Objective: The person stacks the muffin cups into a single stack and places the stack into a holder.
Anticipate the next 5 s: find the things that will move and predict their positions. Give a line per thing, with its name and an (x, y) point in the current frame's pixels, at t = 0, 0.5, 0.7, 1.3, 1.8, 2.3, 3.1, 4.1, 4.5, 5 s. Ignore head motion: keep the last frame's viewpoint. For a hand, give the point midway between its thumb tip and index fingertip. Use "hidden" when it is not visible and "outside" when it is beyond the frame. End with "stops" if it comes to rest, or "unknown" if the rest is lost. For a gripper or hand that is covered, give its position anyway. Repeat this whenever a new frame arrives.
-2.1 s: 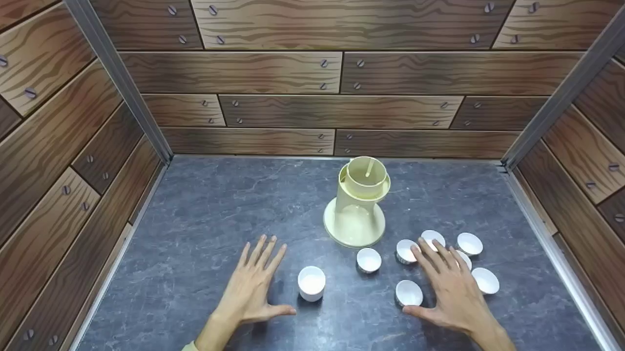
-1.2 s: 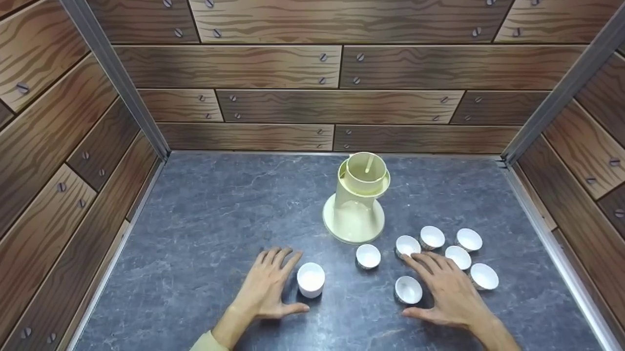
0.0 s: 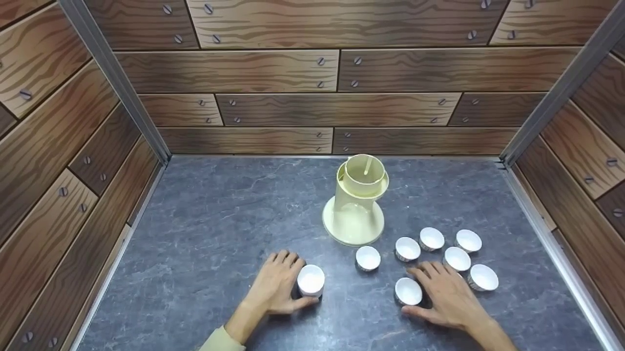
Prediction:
white muffin cup stack: (311, 281) (311, 281) (312, 280) (313, 279) (318, 277) (323, 276) (330, 274) stops
white muffin cup: (408, 292) (408, 292) (408, 290) (407, 290) (405, 287) (401, 284) (388, 276) (369, 267) (364, 266) (355, 265)
left hand: (321, 283) (320, 284) (320, 283) (322, 283) (327, 281) (331, 280) (338, 278) stops
right hand: (410, 289) (410, 292) (410, 292) (409, 290) (407, 288) (404, 285) (392, 277) (373, 270) (369, 268) (362, 268)

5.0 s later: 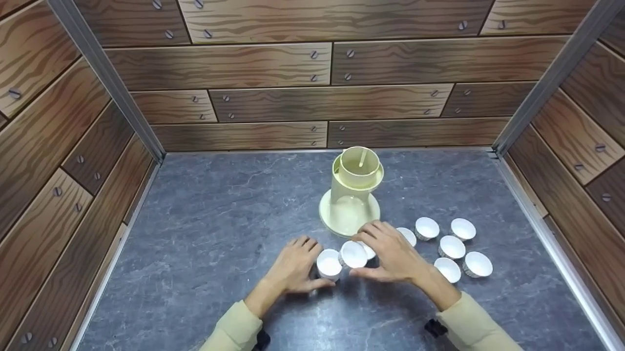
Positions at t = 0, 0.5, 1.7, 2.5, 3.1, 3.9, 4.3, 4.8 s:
white muffin cup: (353, 255) (345, 255) (334, 257) (331, 260) stops
right hand: (359, 259) (351, 259) (341, 260) (339, 263) (337, 265) (341, 265) (350, 262) (363, 253)

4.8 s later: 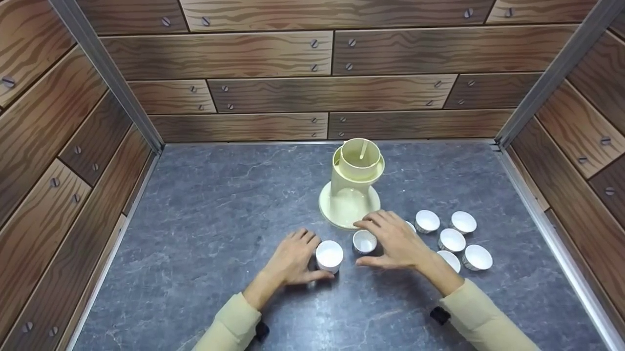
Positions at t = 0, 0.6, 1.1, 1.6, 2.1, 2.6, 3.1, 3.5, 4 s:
right hand: (362, 246) (373, 242) (374, 241) (372, 242) stops

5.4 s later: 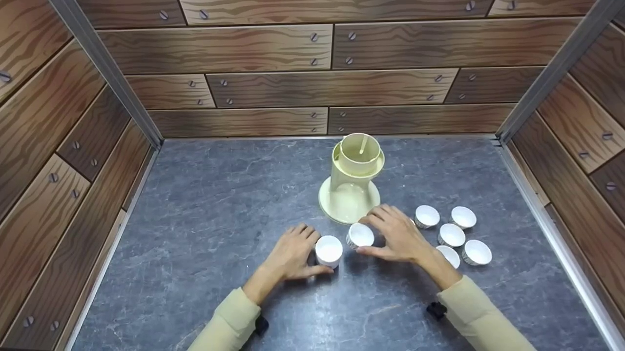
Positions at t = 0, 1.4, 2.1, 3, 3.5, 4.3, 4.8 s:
white muffin cup: (360, 236) (347, 239) (340, 242) (335, 244) (333, 245) (330, 246) (328, 248)
right hand: (366, 240) (353, 242) (346, 244) (341, 247) (340, 248) (337, 249) (336, 252)

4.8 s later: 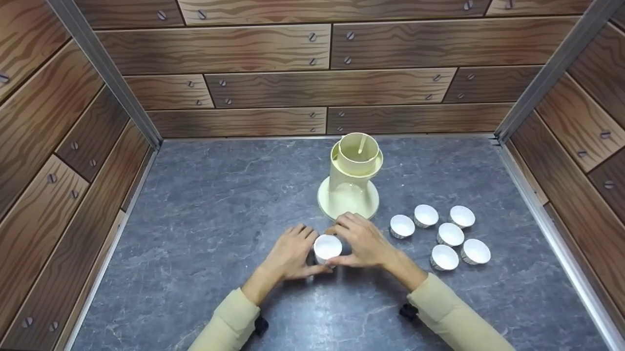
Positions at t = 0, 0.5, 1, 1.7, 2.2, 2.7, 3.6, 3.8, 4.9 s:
right hand: (335, 251) (334, 251) (335, 251) (342, 249) (359, 245) (374, 239) (394, 231) (395, 229) (405, 230)

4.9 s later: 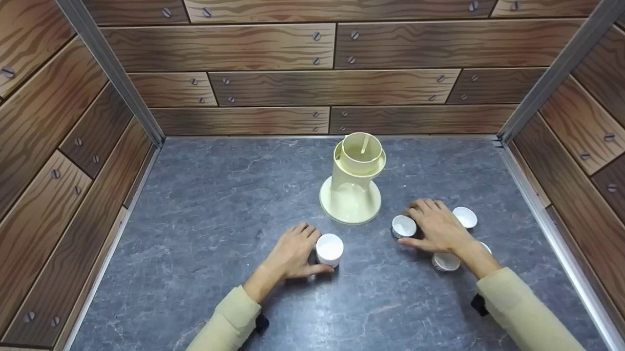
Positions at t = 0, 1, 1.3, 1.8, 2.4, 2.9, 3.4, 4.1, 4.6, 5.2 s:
white muffin cup: (403, 227) (402, 229) (400, 229) (394, 230) (385, 230) (375, 230) (365, 232) (347, 238) (340, 240) (334, 244)
right hand: (407, 230) (407, 231) (404, 232) (398, 232) (390, 233) (381, 234) (372, 235) (355, 241) (347, 243) (341, 246)

